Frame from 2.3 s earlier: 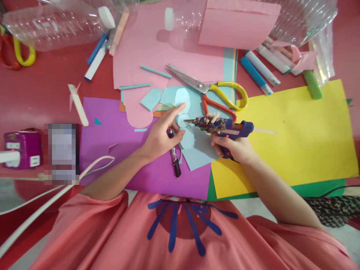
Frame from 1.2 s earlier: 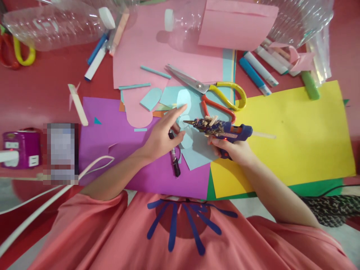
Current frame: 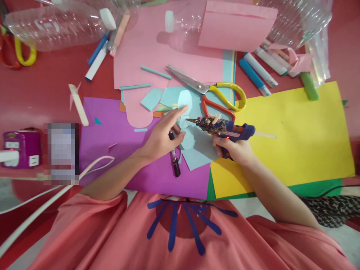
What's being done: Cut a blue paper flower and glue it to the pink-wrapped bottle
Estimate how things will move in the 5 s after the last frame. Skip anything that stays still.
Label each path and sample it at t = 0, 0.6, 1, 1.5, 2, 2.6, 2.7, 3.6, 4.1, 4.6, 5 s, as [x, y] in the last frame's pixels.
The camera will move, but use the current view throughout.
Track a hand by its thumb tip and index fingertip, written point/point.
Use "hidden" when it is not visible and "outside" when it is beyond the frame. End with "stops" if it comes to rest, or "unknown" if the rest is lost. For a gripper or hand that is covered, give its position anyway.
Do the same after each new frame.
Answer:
dark blue hot glue gun: [226, 130] [227, 130] [224, 132] [222, 133] [227, 129] [274, 134] [276, 130] [273, 115] stops
light blue paper flower cutout: [185, 121] [184, 120] [182, 118] [186, 121] [185, 121] [180, 116] [180, 116] [175, 111] [176, 113] [180, 118] [181, 118]
plastic bottle wrapped in pink paper: [226, 26] [226, 26] [226, 26] [226, 26] [226, 26] [226, 26] [226, 26] [222, 24] [252, 111] [228, 136] [227, 136]
left hand: [183, 132]/[189, 108] [183, 131]/[188, 106] [184, 130]/[187, 104] [183, 133]/[193, 110] [184, 132]/[190, 107] [182, 128]/[183, 100] [181, 127]/[183, 100] [177, 124]/[177, 96] [177, 125]/[179, 97] [182, 132]/[188, 103] [180, 134]/[193, 107]
right hand: [213, 140]/[220, 147] [213, 140]/[219, 146] [211, 142]/[218, 148] [210, 144]/[216, 150] [213, 139]/[216, 145] [261, 137]/[266, 127] [269, 137]/[274, 127] [210, 43]/[228, 4] [248, 129]/[263, 102] [241, 144]/[240, 127] [239, 144]/[241, 128]

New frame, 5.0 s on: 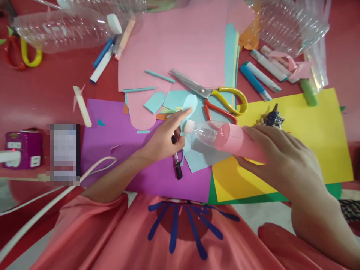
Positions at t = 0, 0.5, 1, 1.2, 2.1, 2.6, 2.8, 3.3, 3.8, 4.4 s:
light blue paper flower cutout: [184, 121] [187, 119] [191, 112] [191, 112] [186, 110] [184, 112] [185, 111] [185, 112] [181, 117] [183, 115]
plastic bottle wrapped in pink paper: [230, 140] [231, 138] [234, 136] [234, 136] [216, 146] [213, 145] [213, 145] [214, 146] [210, 150] [211, 150]
left hand: [183, 136]/[197, 110] [188, 139]/[195, 110] [178, 128]/[192, 111] [178, 129]/[192, 112] [171, 117]/[183, 115] [168, 111]/[180, 118] [166, 112]/[181, 118] [163, 113]/[181, 114] [164, 131]/[190, 108] [164, 131]/[188, 109]
right hand: [242, 147]/[243, 131] [242, 148]/[246, 130] [241, 147]/[247, 129] [240, 148]/[247, 129] [219, 158]/[223, 138] [213, 158]/[219, 138] [213, 159]/[219, 137] [213, 160]/[220, 138] [210, 164]/[220, 141] [210, 164]/[221, 141]

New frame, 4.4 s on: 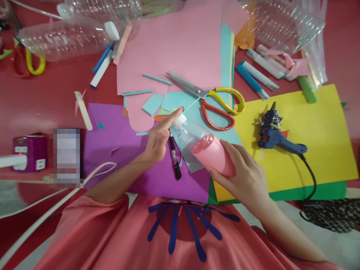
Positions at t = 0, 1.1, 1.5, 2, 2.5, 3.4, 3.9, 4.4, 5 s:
light blue paper flower cutout: [179, 116] [181, 115] [186, 111] [188, 109] [189, 108] [180, 115] [176, 119] stops
left hand: [160, 133]/[184, 111] [172, 140]/[185, 105] [158, 132]/[182, 114] [157, 126]/[180, 116] [162, 127]/[183, 115] [164, 129]/[183, 112] [167, 130]/[186, 114] [160, 134]/[187, 106] [164, 140]/[188, 116]
right hand: [208, 164]/[218, 141] [208, 163]/[220, 141] [211, 162]/[223, 140] [211, 161]/[224, 137] [210, 160]/[225, 136] [206, 164]/[218, 142] stops

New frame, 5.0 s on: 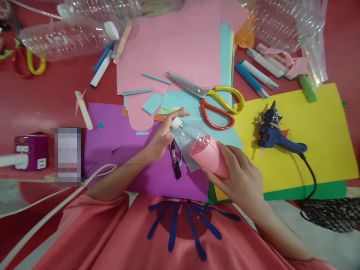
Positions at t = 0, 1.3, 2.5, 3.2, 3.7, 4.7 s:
light blue paper flower cutout: [175, 119] [182, 109] [204, 84] [202, 155] [197, 156] [187, 166]
plastic bottle wrapped in pink paper: [205, 151] [180, 57] [191, 34] [189, 107] [191, 106] [187, 111]
left hand: [164, 139]/[188, 115] [167, 113]/[144, 80] [152, 109]/[147, 99] [160, 108]/[156, 94] [183, 131]/[188, 108] [184, 125]/[182, 98]
right hand: [204, 165]/[215, 143] [194, 72]/[194, 36] [212, 118]/[206, 98] [214, 133]/[212, 137] [199, 131]/[203, 110] [189, 150]/[192, 124]

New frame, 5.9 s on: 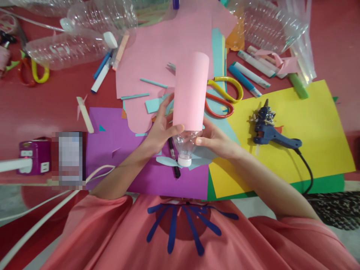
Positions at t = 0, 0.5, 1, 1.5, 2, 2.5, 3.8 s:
dark blue hot glue gun: [266, 130] [266, 130] [266, 130] [266, 130] [266, 130] [266, 130] [283, 120]
light blue paper flower cutout: [184, 163] [189, 162] [190, 162] [191, 164] [193, 164] [190, 165] [189, 165]
plastic bottle wrapped in pink paper: [188, 105] [188, 108] [189, 110] [189, 111] [188, 112] [187, 115] [186, 116]
left hand: [184, 126]/[178, 92] [182, 132]/[173, 95] [182, 131]/[175, 93] [182, 130]/[175, 92] [180, 128]/[177, 99] [182, 128]/[180, 102] [183, 132]/[196, 116]
right hand: [194, 143]/[186, 120] [190, 145]/[190, 118] [189, 145]/[186, 119] [190, 148]/[185, 119] [191, 144]/[191, 115] [189, 145]/[190, 120] [273, 133]/[272, 124]

